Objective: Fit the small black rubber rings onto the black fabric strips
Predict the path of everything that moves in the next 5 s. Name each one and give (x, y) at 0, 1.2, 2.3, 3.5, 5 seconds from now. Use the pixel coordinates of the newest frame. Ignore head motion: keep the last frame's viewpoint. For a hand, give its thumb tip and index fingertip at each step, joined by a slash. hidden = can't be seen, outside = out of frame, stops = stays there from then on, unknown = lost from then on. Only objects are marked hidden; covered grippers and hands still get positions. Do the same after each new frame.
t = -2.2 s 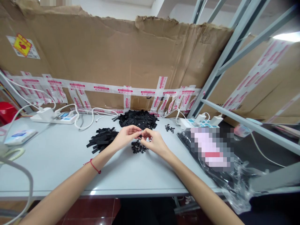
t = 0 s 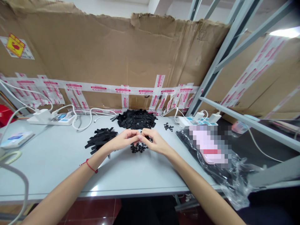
black fabric strip: hidden (144, 132) (140, 135) (140, 137) (117, 134)
left hand: (143, 137)/(138, 144) (130, 136)/(129, 139) (138, 129)/(138, 130) (141, 137)/(140, 143) (116, 132)/(115, 135)
right hand: (141, 135)/(145, 143) (148, 130)/(149, 137) (142, 134)/(139, 133) (140, 134)/(142, 142) (154, 134)/(155, 136)

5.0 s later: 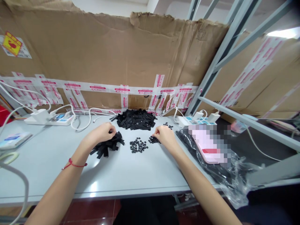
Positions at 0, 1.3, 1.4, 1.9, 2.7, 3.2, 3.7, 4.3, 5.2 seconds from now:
black fabric strip: hidden (138, 132) (139, 131) (140, 135) (141, 134) (138, 140) hidden hidden hidden
left hand: (115, 132)/(115, 135) (140, 133)/(139, 138) (140, 136)/(137, 142) (141, 136)/(137, 144) (141, 133)/(138, 142) (137, 142)/(132, 148) (110, 124)/(110, 128) (123, 129)/(125, 133) (124, 131)/(126, 134)
right hand: (154, 134)/(155, 136) (138, 132)/(140, 130) (141, 131)/(141, 128) (141, 136)/(142, 142) (142, 130)/(147, 138) (141, 134)/(145, 142) unknown

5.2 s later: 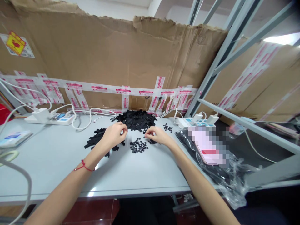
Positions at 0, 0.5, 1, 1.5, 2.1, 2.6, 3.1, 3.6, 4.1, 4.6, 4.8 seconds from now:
black fabric strip: (145, 132) (146, 132) (147, 131) (143, 138) (140, 134) (139, 135) (141, 134) (139, 140) (128, 136) hidden hidden
left hand: (124, 131)/(127, 134) (126, 132)/(129, 134) (128, 133)/(131, 134) (135, 132)/(135, 128) (138, 133)/(137, 136) (140, 133)/(135, 141) (141, 133)/(139, 139) (139, 140)/(138, 146) (123, 133)/(122, 137) (119, 128)/(119, 130) (121, 130)/(121, 131)
right hand: (148, 135)/(147, 137) (150, 130)/(149, 132) (151, 130)/(150, 131) (144, 132)/(142, 133) (142, 134)/(142, 133) (139, 136)/(141, 142) (142, 132)/(145, 139) (142, 136)/(148, 140) (151, 133)/(151, 137) (155, 135)/(146, 136) (152, 134)/(144, 135)

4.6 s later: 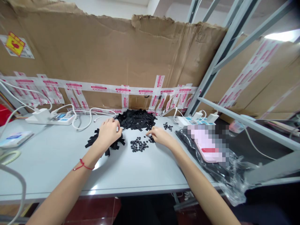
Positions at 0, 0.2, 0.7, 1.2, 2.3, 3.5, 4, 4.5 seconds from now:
black fabric strip: hidden hidden (148, 128) (143, 129) (143, 135) (138, 140) hidden hidden
left hand: (120, 128)/(119, 129) (122, 129)/(122, 131) (125, 130)/(126, 132) (139, 130)/(139, 129) (143, 135)/(141, 142) (135, 141)/(135, 147) (118, 129)/(119, 129) unknown
right hand: (155, 134)/(146, 136) (153, 133)/(145, 134) (152, 131)/(151, 133) (145, 128)/(145, 129) (146, 133)/(144, 136) (141, 135)/(144, 143) (155, 131)/(155, 135) (145, 133)/(144, 132)

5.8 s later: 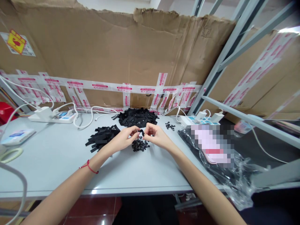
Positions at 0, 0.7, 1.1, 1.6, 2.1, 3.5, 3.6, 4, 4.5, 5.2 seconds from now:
black fabric strip: (142, 132) (140, 134) (143, 132) (136, 136) hidden hidden hidden hidden hidden hidden
left hand: (140, 133)/(141, 134) (143, 131)/(137, 139) (143, 132)/(139, 139) (129, 137)/(129, 141) (116, 123)/(115, 126) (142, 138)/(139, 144) (142, 137)/(138, 144) (144, 133)/(141, 140) (142, 131)/(140, 139) (138, 141)/(137, 146)
right hand: (145, 137)/(147, 135) (141, 133)/(141, 140) (145, 128)/(147, 137) (146, 133)/(147, 140) (155, 129)/(156, 134) (144, 136)/(146, 142) (141, 137)/(145, 142) (142, 131)/(148, 139) (142, 131)/(145, 140) (143, 137)/(148, 140)

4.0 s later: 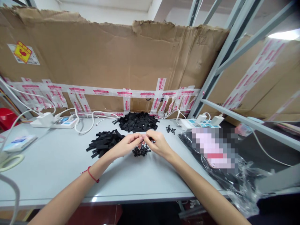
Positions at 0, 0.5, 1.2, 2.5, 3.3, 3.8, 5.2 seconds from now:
black fabric strip: hidden hidden hidden hidden (142, 134) (144, 139) (139, 145)
left hand: (144, 137)/(142, 145) (143, 136)/(141, 144) (139, 146)/(138, 151) (127, 132)/(129, 133) (134, 133)/(136, 136) (142, 136)/(141, 140) (142, 147)/(139, 155)
right hand: (143, 136)/(149, 144) (143, 136)/(146, 145) (144, 141)/(149, 144) (154, 134)/(155, 139) (146, 133)/(144, 131) (144, 138)/(144, 139) (141, 140)/(147, 147)

